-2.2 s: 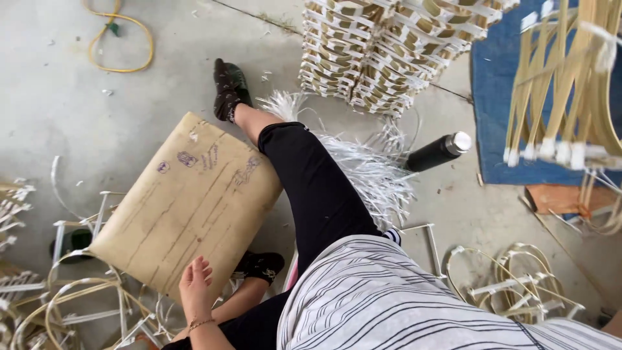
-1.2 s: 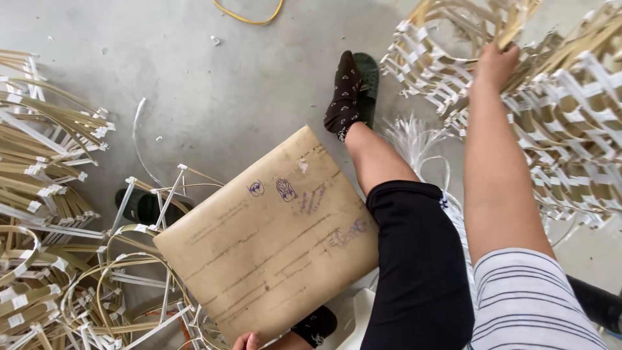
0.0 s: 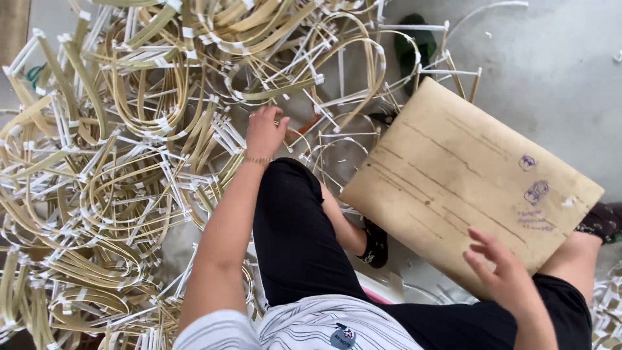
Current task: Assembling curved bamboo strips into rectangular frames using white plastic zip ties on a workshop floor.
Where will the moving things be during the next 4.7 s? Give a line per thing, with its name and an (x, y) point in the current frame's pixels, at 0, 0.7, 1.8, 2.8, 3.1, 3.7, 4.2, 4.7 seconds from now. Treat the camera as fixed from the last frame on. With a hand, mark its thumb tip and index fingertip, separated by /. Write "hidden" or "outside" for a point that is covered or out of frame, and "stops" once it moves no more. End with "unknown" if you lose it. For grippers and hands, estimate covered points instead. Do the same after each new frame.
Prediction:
U-shaped bamboo frame with white crossbar: hidden (246, 13) (183, 146) (452, 215) (454, 208) (452, 216) stops
U-shaped bamboo frame with white crossbar: hidden hidden hidden (254, 148) (254, 148) (235, 147) (325, 163) (375, 208)
U-shaped bamboo frame with white crossbar: hidden hidden hidden (247, 146) (247, 146) (223, 147) (301, 162) (354, 207)
left hand: (289, 122)/(281, 113) (268, 31)/(226, 13) (247, 166)/(257, 128) (403, 215)/(404, 197) (404, 207)/(403, 184) (249, 151)/(237, 152) (294, 211)/(314, 225) (397, 244)/(390, 230)
right hand: (470, 256)/(474, 231) (467, 289)/(469, 270) (451, 263)/(443, 242) (478, 268)/(469, 264) (467, 261)/(482, 251) (479, 278)/(500, 263) (451, 252)/(435, 235) (409, 255)/(412, 235)

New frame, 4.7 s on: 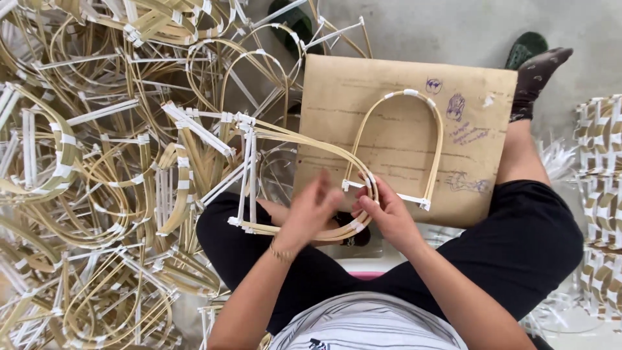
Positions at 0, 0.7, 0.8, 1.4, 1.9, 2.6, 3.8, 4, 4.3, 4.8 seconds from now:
U-shaped bamboo frame with white crossbar: (303, 177) (429, 158) (440, 160) (379, 214) (375, 221) (402, 137) stops
U-shaped bamboo frame with white crossbar: (296, 181) (288, 133) (216, 126) (174, 114) (174, 114) (174, 114) (167, 119) (136, 96) (349, 202) (405, 141)
left hand: (343, 197)/(336, 186) (295, 196)/(306, 193) (252, 191)/(262, 185) (332, 178)/(321, 153) (328, 183)/(321, 167) (360, 122)/(356, 99) (173, 138)/(157, 131) (176, 129)/(160, 125) (335, 208)/(332, 170) (359, 158)/(347, 134)
right hand: (362, 200)/(359, 179) (431, 195)/(418, 187) (463, 192)/(449, 185) (445, 204)/(418, 203) (436, 204)/(423, 206) (433, 164)/(452, 141) (447, 178)/(461, 154) (410, 190)/(418, 157) (372, 211)/(398, 170) (443, 182)/(450, 158)

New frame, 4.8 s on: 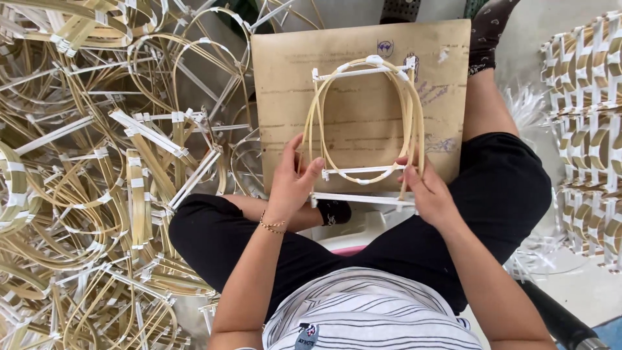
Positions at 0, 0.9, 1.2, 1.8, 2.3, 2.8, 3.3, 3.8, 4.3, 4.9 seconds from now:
U-shaped bamboo frame with white crossbar: (138, 194) (138, 194) (121, 200) (190, 194) (352, 156) (367, 128) (364, 119) (361, 137) (340, 146) (340, 146)
U-shaped bamboo frame with white crossbar: hidden hidden hidden hidden (190, 173) (190, 173) (190, 173) (190, 173) (190, 173) (189, 159)
left hand: (320, 158)/(306, 134) (326, 150)/(306, 127) (158, 198)/(123, 200) (228, 285)/(204, 265) (313, 164)/(293, 135) (320, 132)/(307, 106) (318, 125)/(305, 101) (326, 114)/(309, 98) (312, 114)/(292, 110) (180, 169)/(173, 167)
right hand: (409, 167)/(413, 141) (406, 144)/(425, 120) (438, 149)/(454, 121) (404, 151)/(364, 152) (422, 147)/(405, 137) (412, 134)/(424, 106) (407, 129)/(419, 100) (409, 122)/(424, 97) (414, 125)/(432, 101) (356, 261)/(352, 253)

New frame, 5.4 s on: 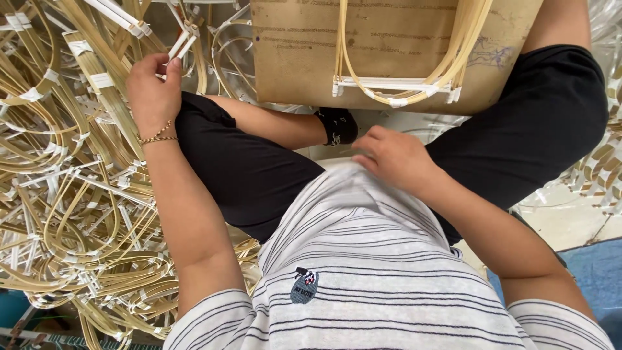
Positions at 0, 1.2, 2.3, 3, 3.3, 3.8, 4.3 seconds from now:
U-shaped bamboo frame with white crossbar: (175, 51) (291, 69) (415, 18) (419, 7) stops
U-shaped bamboo frame with white crossbar: hidden hidden (169, 78) (166, 96) (166, 76) (174, 145) (98, 143)
left hand: (175, 60)/(166, 59) (92, 94)/(147, 31) (341, 53)/(331, 17) (149, 89)/(139, 93) (183, 92)/(167, 84) (111, 105)/(99, 104) (60, 145)/(53, 128)
right hand: (357, 153)/(359, 142) (400, 112)/(392, 77) (461, 68)/(485, 24) (494, 83)/(535, 39) (456, 86)/(482, 48) (377, 137)/(355, 124) (389, 144)/(375, 128)

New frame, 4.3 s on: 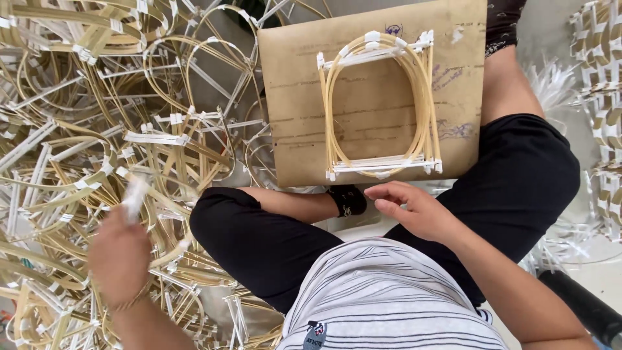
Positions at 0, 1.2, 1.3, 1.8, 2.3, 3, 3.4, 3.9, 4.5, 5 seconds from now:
U-shaped bamboo frame with white crossbar: (155, 222) (385, 96) (387, 90) (386, 107) (390, 108) (390, 108) (390, 108) (390, 108) hidden hidden
U-shaped bamboo frame with white crossbar: hidden (161, 186) (161, 186) (161, 186) (161, 186) (119, 233) (359, 111) (403, 105) (394, 101) (389, 107)
left hand: (129, 226)/(127, 214) (334, 122)/(310, 90) (334, 116)/(313, 81) (338, 124)/(324, 94) (222, 144)/(203, 139) (165, 221)/(156, 234) (326, 197)/(279, 166) (326, 157)/(312, 125) (343, 149)/(327, 120) (197, 166)/(174, 167)
right hand: (378, 205)/(366, 192) (447, 122)/(460, 87) (434, 123)/(457, 82) (428, 136)/(448, 102) (457, 137)/(482, 102) (409, 174)/(415, 137) (432, 169)/(410, 152) (478, 151)/(461, 138) (445, 132)/(459, 98) (473, 139)/(487, 110)

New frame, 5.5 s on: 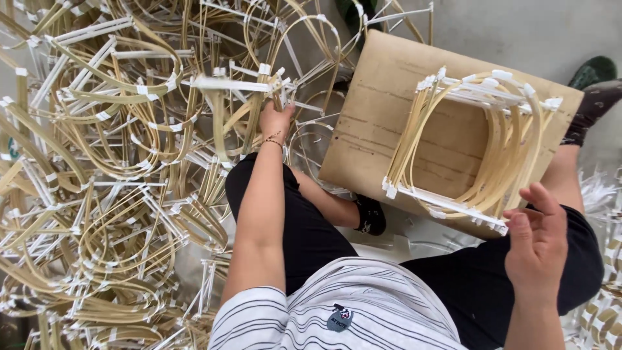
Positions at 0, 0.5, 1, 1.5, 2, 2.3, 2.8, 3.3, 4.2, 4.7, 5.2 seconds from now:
U-shaped bamboo frame with white crossbar: (262, 97) (137, 128) (445, 165) (474, 154) (471, 142) (464, 151) (473, 143) stops
U-shaped bamboo frame with white crossbar: hidden hidden (258, 101) (258, 101) (258, 101) (258, 101) (258, 101) (240, 96) (475, 142) (490, 143) (485, 150)
left hand: (287, 103)/(279, 107) (111, 99)/(119, 92) (433, 238)/(433, 178) (412, 145)/(408, 105) (412, 134)/(414, 100) (410, 137)/(410, 104) (302, 99)/(289, 90) (274, 99)/(276, 102) (399, 156)/(391, 119) (412, 158)/(414, 113) (390, 167)/(413, 131)
right hand: (519, 213)/(535, 191) (477, 218)/(468, 199) (462, 228)/(444, 215) (510, 199)/(546, 173) (497, 185)/(537, 163) (492, 189)/(529, 168) (528, 195)/(564, 171) (507, 206)/(537, 183) (500, 209)/(549, 180) (526, 209)/(561, 176) (534, 214)/(563, 178)

